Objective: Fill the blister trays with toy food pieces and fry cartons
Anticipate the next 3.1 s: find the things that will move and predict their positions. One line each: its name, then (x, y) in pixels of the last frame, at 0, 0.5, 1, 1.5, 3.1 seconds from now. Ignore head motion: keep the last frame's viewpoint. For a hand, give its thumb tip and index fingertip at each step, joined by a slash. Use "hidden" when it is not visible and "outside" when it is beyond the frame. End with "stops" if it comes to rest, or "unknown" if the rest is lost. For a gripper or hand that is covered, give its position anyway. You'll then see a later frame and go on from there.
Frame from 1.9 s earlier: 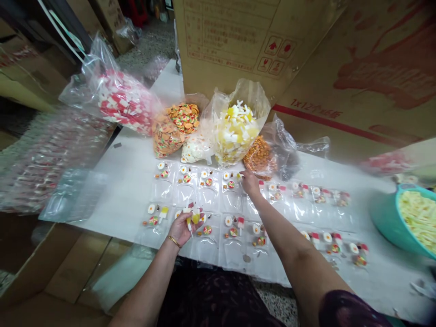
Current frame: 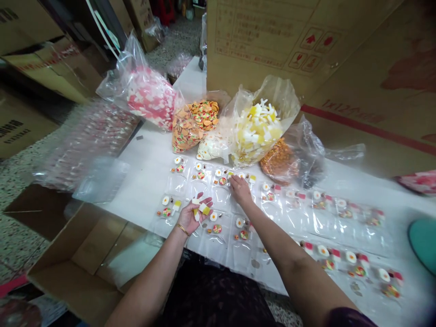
handful of yellow and white toy pieces: (202, 210) (202, 214) (197, 215) (181, 214) hidden
yellow and white toy piece: hidden (199, 203) (198, 198) (209, 171) (199, 171)
left hand: (200, 206)/(202, 193) (202, 208)/(203, 191) (200, 206)/(202, 195) (184, 208)/(185, 201) (173, 206)/(172, 192)
right hand: (233, 185)/(227, 179) (205, 200)/(204, 200) (198, 199)/(198, 198) (210, 176)/(206, 174) (180, 207)/(177, 204)

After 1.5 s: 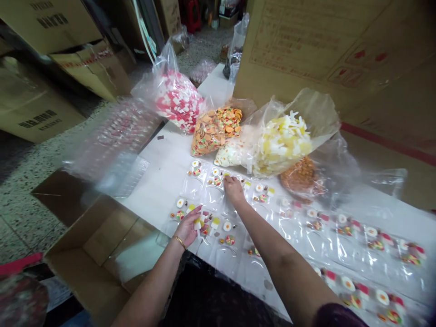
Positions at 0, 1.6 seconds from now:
left hand: (200, 214)/(201, 207) (193, 212)/(192, 197)
right hand: (227, 183)/(223, 180) (199, 213)/(195, 210)

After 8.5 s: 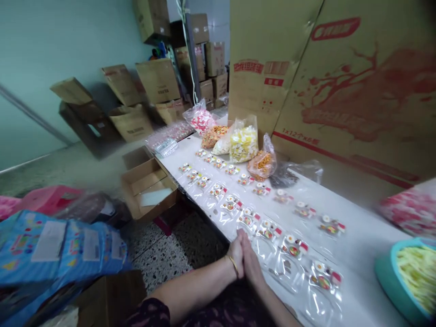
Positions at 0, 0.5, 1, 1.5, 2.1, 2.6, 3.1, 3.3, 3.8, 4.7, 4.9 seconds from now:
teal basket of toy fries: (414, 282) (414, 282) (414, 282) (414, 282) (414, 282) (414, 282) outside outside outside outside outside
red fry carton: hidden hidden hidden hidden hidden outside outside outside outside outside (419, 312)
left hand: (241, 231)/(250, 229) (264, 257)/(272, 268) (238, 254)/(236, 260) (233, 249)/(224, 262) (289, 286)/(282, 282) outside outside (425, 317)/(426, 318) unknown
right hand: (243, 241)/(239, 229) (282, 264)/(278, 270) unknown

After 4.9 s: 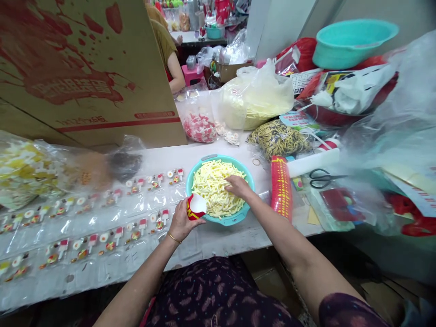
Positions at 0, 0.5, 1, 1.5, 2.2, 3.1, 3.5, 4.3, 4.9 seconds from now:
red fry carton: (196, 207) (211, 194) (211, 195) (212, 194) (202, 193) (214, 193) (211, 195) (205, 196) (195, 198)
left hand: (205, 221)/(192, 196) (215, 208)/(208, 183) (217, 205)/(211, 185) (220, 201)/(213, 185) (209, 202)/(198, 185) (219, 203)/(211, 184) (219, 201)/(212, 186) (215, 207)/(200, 188) (203, 204)/(194, 191)
right hand: (226, 187)/(223, 181) (219, 194)/(212, 185) (219, 195)/(213, 189) (217, 195)/(213, 196) (225, 179)/(225, 180) (224, 191)/(220, 188) (215, 195)/(212, 200) (224, 179)/(221, 180) (192, 203)/(193, 207)

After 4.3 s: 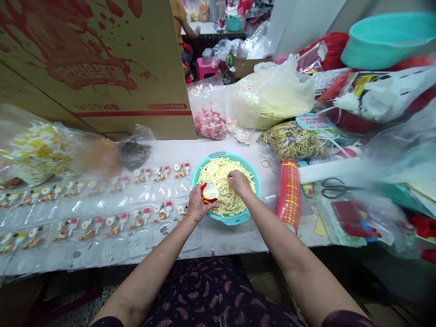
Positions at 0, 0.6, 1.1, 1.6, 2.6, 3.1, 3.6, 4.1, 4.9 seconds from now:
red fry carton: (209, 193) (199, 194) (179, 181) (178, 189) (182, 189) stops
red fry carton: hidden hidden hidden hidden hidden (287, 257) (261, 197) (233, 213) (198, 205)
short stack of red fry cartons: hidden hidden hidden hidden (287, 213) (279, 235) (229, 174) (225, 170) (225, 170)
left hand: (218, 205)/(205, 185) (206, 200)/(198, 187) (174, 199)/(175, 193) (181, 200)/(182, 195) (227, 195)/(227, 186) (264, 252)/(279, 222) (237, 190)/(247, 167) (230, 234)/(237, 205) (204, 215)/(195, 193)
right hand: (230, 178)/(227, 178) (196, 198)/(196, 203) (178, 179)/(177, 179) (176, 184)/(176, 183) (285, 216)/(285, 223) (286, 255)/(284, 264) (261, 199)/(260, 207) (228, 221)/(228, 229) (228, 192)/(225, 185)

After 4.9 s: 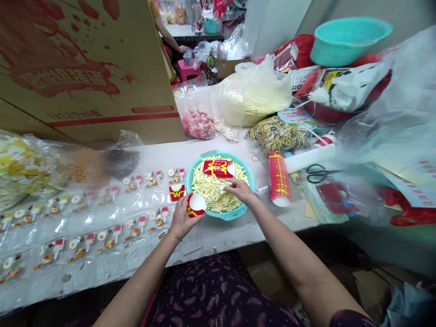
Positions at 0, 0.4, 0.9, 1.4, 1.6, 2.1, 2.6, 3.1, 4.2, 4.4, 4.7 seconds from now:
red fry carton: (196, 205) (203, 198) (211, 196) (212, 198) (211, 202) (215, 200) (212, 200) (208, 198) (213, 193) stops
left hand: (203, 214)/(192, 193) (211, 208)/(201, 187) (214, 204)/(208, 186) (217, 205)/(210, 186) (217, 208)/(212, 191) (219, 207)/(213, 191) (216, 206)/(209, 191) (213, 205)/(205, 188) (218, 199)/(211, 184) (219, 200)/(212, 184) (222, 201)/(212, 186)
right hand: (224, 188)/(221, 182) (228, 187)/(225, 184) (214, 195)/(214, 187) (214, 199)/(213, 201) (215, 206)/(211, 209) (223, 196)/(217, 194) (236, 194)/(229, 186) (240, 185)/(237, 181) (216, 195)/(213, 186) (218, 191)/(215, 191) (220, 193)/(213, 190)

